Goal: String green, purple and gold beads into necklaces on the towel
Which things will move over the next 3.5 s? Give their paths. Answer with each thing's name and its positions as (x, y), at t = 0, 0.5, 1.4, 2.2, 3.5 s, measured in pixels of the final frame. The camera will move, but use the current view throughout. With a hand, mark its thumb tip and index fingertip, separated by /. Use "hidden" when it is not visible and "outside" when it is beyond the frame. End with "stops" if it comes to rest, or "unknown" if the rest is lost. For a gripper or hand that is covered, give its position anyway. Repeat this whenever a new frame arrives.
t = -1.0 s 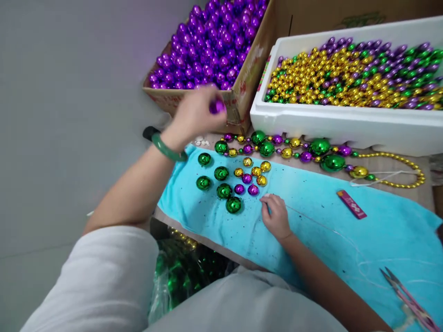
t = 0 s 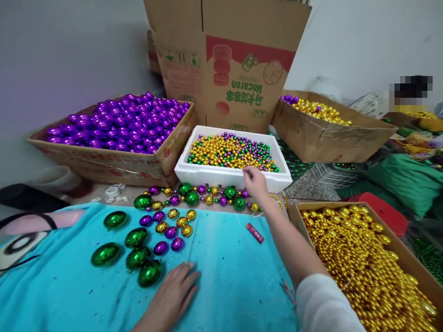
left hand: (194, 286)/(200, 274) (196, 287)/(202, 269) (200, 288)/(200, 268) (199, 286)/(201, 267) (164, 274)/(165, 261)
right hand: (244, 174)/(240, 172) (229, 163)/(232, 160) (232, 162)/(235, 164) (231, 168)/(230, 167) (225, 215)/(222, 208)

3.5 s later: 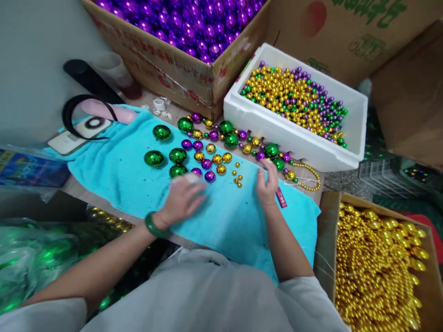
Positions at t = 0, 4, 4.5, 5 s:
handful of small purple beads: hidden hidden (292, 113) (247, 172)
right hand: (261, 171)/(259, 163) (296, 86)/(295, 98) (286, 99)/(276, 110) (242, 173)/(242, 170)

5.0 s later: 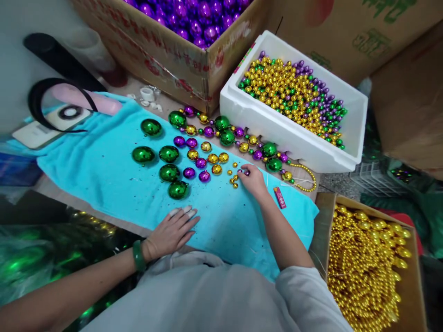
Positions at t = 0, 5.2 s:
right hand: (239, 173)/(239, 169) (319, 121)/(311, 124)

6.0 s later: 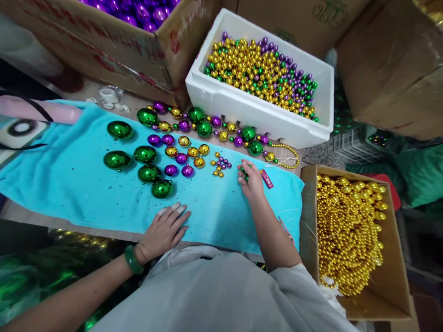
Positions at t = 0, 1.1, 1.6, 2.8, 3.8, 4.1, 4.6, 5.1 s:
handful of small green beads: (244, 172) (238, 165) stops
small green bead: hidden hidden hidden hidden hidden (232, 173) (220, 178) (222, 185)
long needle with thread: hidden hidden hidden (272, 185) (266, 197) (258, 203) (245, 205) (245, 206)
left hand: (185, 226)/(190, 214) (185, 226)/(191, 213) (185, 226)/(190, 213) (259, 219)/(258, 197) (241, 176)/(247, 174) (228, 172)/(234, 169) (218, 177)/(221, 171) (226, 190)/(222, 172)
right hand: (243, 163)/(242, 160) (286, 98)/(285, 99) (247, 173)/(240, 168) (263, 210)/(263, 206) (270, 208)/(268, 207) (266, 216)/(263, 215) (259, 222)/(256, 221) (260, 222)/(257, 221)

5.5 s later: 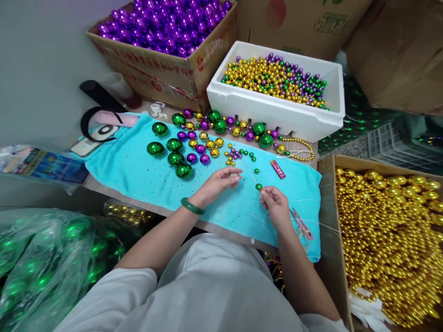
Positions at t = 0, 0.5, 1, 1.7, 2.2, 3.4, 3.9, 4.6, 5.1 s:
small green bead: (259, 186) (257, 183) (268, 182) (262, 182) (259, 191) (256, 194) (258, 194) (265, 188) (274, 188)
medium purple bead: (205, 159) (205, 159) (206, 159) (207, 160) (215, 161) (225, 173) (229, 171) (259, 180) (269, 178)
long needle with thread: (252, 178) (251, 173) (265, 176) (257, 174) (249, 181) (246, 186) (249, 187) (257, 180) (266, 177)
left hand: (241, 179)/(242, 172) (226, 177)/(227, 174) (213, 152)/(216, 151) (210, 165)/(211, 157) (212, 158)/(216, 154) (230, 180)/(232, 165) (236, 182)/(237, 166) (245, 183)/(247, 171) (234, 167)/(235, 166)
right hand: (261, 191)/(261, 193) (257, 187)/(258, 189) (268, 187)/(270, 190) (264, 186)/(264, 188) (263, 196)/(263, 197) (259, 197)/(258, 198) (260, 196)/(259, 198) (268, 192)/(268, 193) (276, 191)/(275, 194)

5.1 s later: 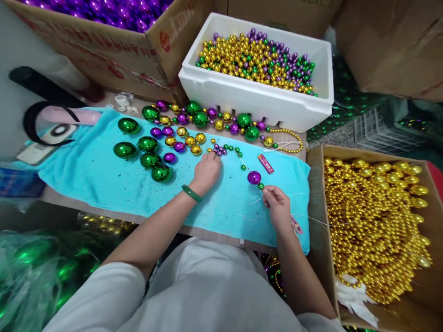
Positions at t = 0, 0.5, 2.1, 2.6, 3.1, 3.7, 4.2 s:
small green bead: (261, 186) (255, 190) (248, 190) hidden hidden (261, 191) (261, 191)
medium purple bead: (254, 178) (244, 182) (245, 184) (246, 188) (248, 193) stops
small gold bead: hidden (217, 157) (237, 180) (239, 184) (241, 189) stops
large green bead: (161, 172) (161, 172) hidden hidden hidden (157, 175) (176, 171)
long needle with thread: (252, 175) (240, 176) (244, 188) hidden hidden (272, 106) (232, 186)
left hand: (219, 165)/(220, 163) (219, 157)/(222, 152) (229, 168)/(226, 169) unknown
right hand: (263, 190)/(263, 192) (258, 194)/(257, 196) (246, 190)/(246, 187) (220, 182)/(220, 183) (229, 182)/(231, 183) (269, 166)/(272, 164) (241, 193)/(242, 194)

